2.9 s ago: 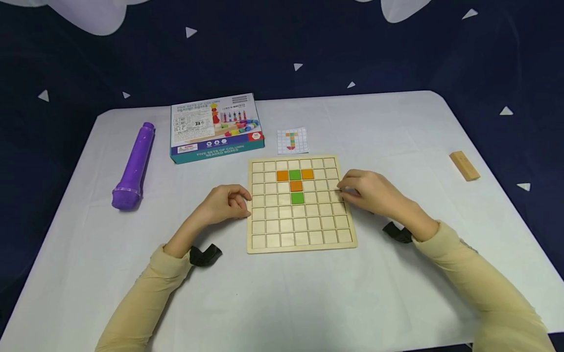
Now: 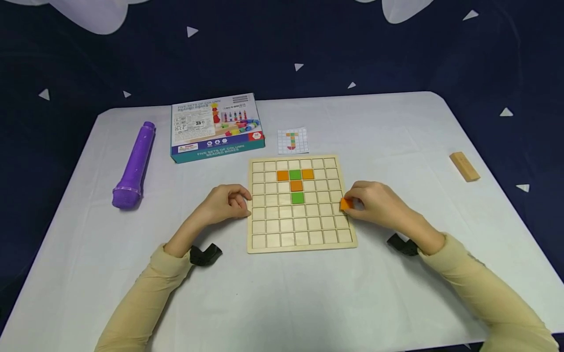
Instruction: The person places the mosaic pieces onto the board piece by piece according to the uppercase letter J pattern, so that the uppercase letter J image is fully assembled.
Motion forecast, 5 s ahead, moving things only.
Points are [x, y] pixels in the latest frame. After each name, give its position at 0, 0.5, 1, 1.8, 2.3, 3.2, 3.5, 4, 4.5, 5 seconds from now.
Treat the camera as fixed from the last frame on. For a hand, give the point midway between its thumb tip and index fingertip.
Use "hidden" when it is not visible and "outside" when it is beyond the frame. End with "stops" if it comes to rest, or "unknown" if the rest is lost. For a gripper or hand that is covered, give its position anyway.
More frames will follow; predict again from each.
orange square tile: [345, 204] [326, 205] [310, 208] [300, 210] stops
right hand: [347, 206] [328, 208] [312, 211] [302, 214] [299, 214] [315, 209] [330, 206] [355, 204] [369, 205] [367, 205]

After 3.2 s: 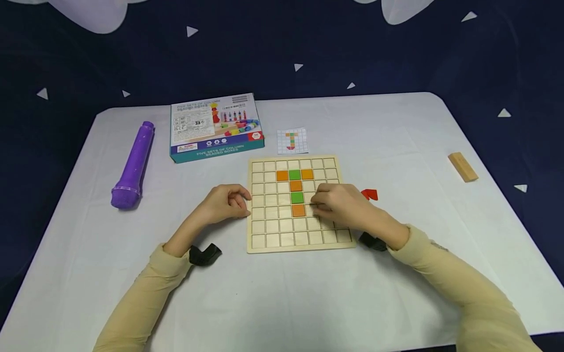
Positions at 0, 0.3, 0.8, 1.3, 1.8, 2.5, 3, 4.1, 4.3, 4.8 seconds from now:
red quarter-circle tile: [364, 194] [364, 194] [364, 195] [364, 197] [361, 196] [355, 198] [352, 196] [316, 208] [310, 211] [295, 221]
right hand: [315, 209] [329, 206] [354, 204] [368, 205] [366, 205] [358, 202] [354, 199] [320, 209] [313, 212] [299, 223]

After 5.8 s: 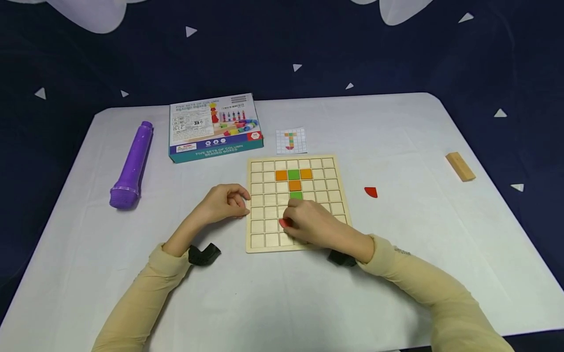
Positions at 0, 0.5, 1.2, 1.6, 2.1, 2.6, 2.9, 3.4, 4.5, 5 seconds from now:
red quarter-circle tile: [371, 192] [371, 192] [371, 192] [371, 192] [371, 191] [371, 191] [366, 192] [363, 193] [337, 211] [318, 219]
right hand: [289, 227] [290, 226] [307, 215] [337, 201] [369, 195] [376, 197] [366, 194] [363, 196] [338, 212] [319, 220]

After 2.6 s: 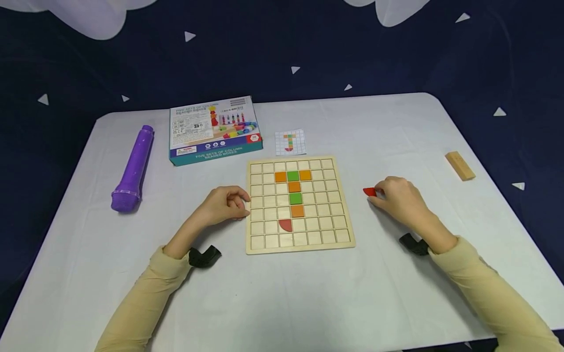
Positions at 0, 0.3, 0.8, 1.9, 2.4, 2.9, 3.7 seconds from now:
red quarter-circle tile: [370, 192] [365, 192] [363, 193] [336, 211] [317, 220] [304, 225] [297, 226]
right hand: [375, 197] [366, 194] [363, 196] [338, 213] [319, 221] [307, 227] [301, 228]

